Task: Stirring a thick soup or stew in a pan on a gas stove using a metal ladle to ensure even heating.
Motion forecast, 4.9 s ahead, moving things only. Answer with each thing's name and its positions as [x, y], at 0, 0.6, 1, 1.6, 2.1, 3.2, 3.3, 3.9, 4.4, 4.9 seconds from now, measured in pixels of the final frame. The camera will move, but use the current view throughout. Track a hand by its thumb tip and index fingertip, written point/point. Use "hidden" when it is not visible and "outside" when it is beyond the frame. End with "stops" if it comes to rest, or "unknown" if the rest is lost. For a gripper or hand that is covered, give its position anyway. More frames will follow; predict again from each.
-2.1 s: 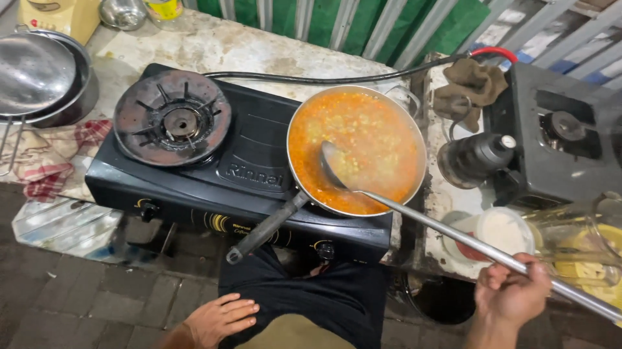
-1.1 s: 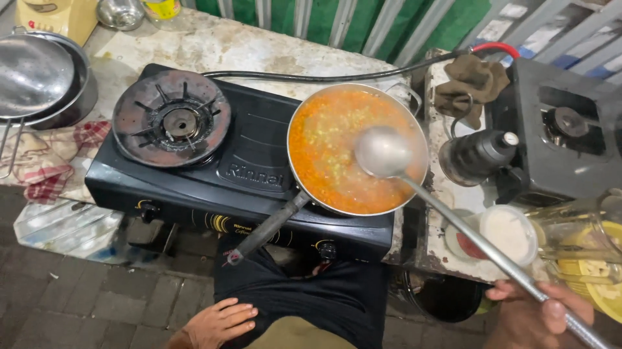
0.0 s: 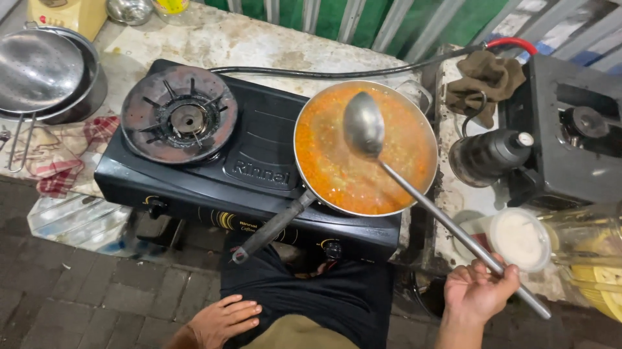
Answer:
long-handled metal ladle: [437, 213] [484, 238] [477, 199] [457, 229] [490, 210] [457, 215] [465, 232] [508, 221] [497, 193] [449, 184]
left hand: outside/[260, 318] [250, 331]/[264, 313] [245, 347]/[262, 318] outside/[260, 317] outside/[264, 316] outside/[264, 313] outside/[264, 314] [245, 340]/[267, 313] outside/[261, 314] outside/[263, 315]
right hand: [514, 267]/[499, 262] [566, 317]/[563, 299] [544, 245]/[535, 232] [539, 284]/[528, 259] [595, 279]/[588, 257] [531, 256]/[517, 237] [551, 274]/[536, 255] outside [579, 231]/[566, 224] [497, 217]/[495, 208]

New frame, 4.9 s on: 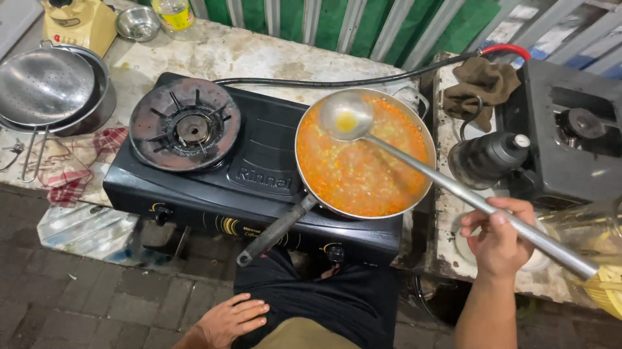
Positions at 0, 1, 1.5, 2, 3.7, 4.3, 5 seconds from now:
long-handled metal ladle: [447, 183] [458, 210] [470, 218] [423, 217] [425, 243] [393, 211] [433, 251]
left hand: outside/[268, 319] [254, 335]/[269, 318] [252, 344]/[264, 318] outside/[270, 316] [250, 339]/[261, 317] [247, 348]/[261, 320] outside/[268, 314]
right hand: [495, 213]/[493, 205] [483, 294]/[486, 279] [566, 263]/[556, 253] [457, 276]/[470, 255] [481, 306]/[478, 317] [455, 285]/[435, 282] [561, 347]/outside

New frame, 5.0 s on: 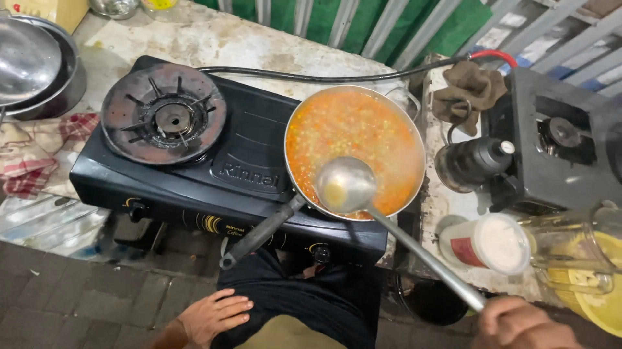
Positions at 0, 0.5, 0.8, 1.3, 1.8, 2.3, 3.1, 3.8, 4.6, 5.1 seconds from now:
long-handled metal ladle: [428, 258] [474, 227] [466, 214] [407, 223] [454, 255] [480, 200] [434, 232] [476, 249] [464, 236] [487, 212]
left hand: outside/[251, 315] outside/[245, 321] [230, 332]/[244, 318] [232, 343]/[244, 316] [230, 342]/[244, 317] [231, 344]/[244, 316] [230, 347]/[244, 317] [231, 341]/[245, 317] stops
right hand: outside [604, 328]/[555, 315] [528, 272]/[510, 275] [489, 300]/[462, 292] outside [591, 264]/[566, 265] [541, 306]/[520, 306] outside [488, 335]/[500, 337] [608, 277]/[577, 281]

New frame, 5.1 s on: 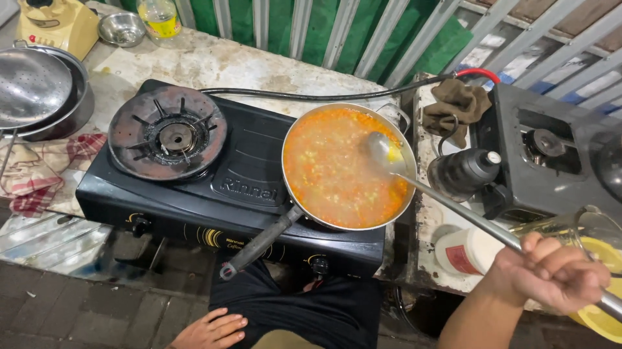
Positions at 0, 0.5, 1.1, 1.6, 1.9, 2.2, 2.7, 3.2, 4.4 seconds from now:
long-handled metal ladle: [476, 218] [462, 178] [439, 180] [457, 223] [473, 244] [443, 241] [404, 227] [392, 235] [402, 232]
left hand: outside/[246, 331] [230, 343]/[245, 332] [230, 338]/[246, 331] [232, 346]/[247, 332] [230, 343]/[246, 333] outside/[246, 333] outside/[247, 333] outside/[246, 334] [325, 273]/[326, 288]
right hand: [591, 276]/[564, 281] [552, 199]/[534, 214] [516, 193]/[499, 207] [574, 273]/[560, 279] [538, 340]/[542, 332] outside/[479, 337] [386, 314]/[401, 307] [405, 306]/[396, 302] outside/[375, 341]

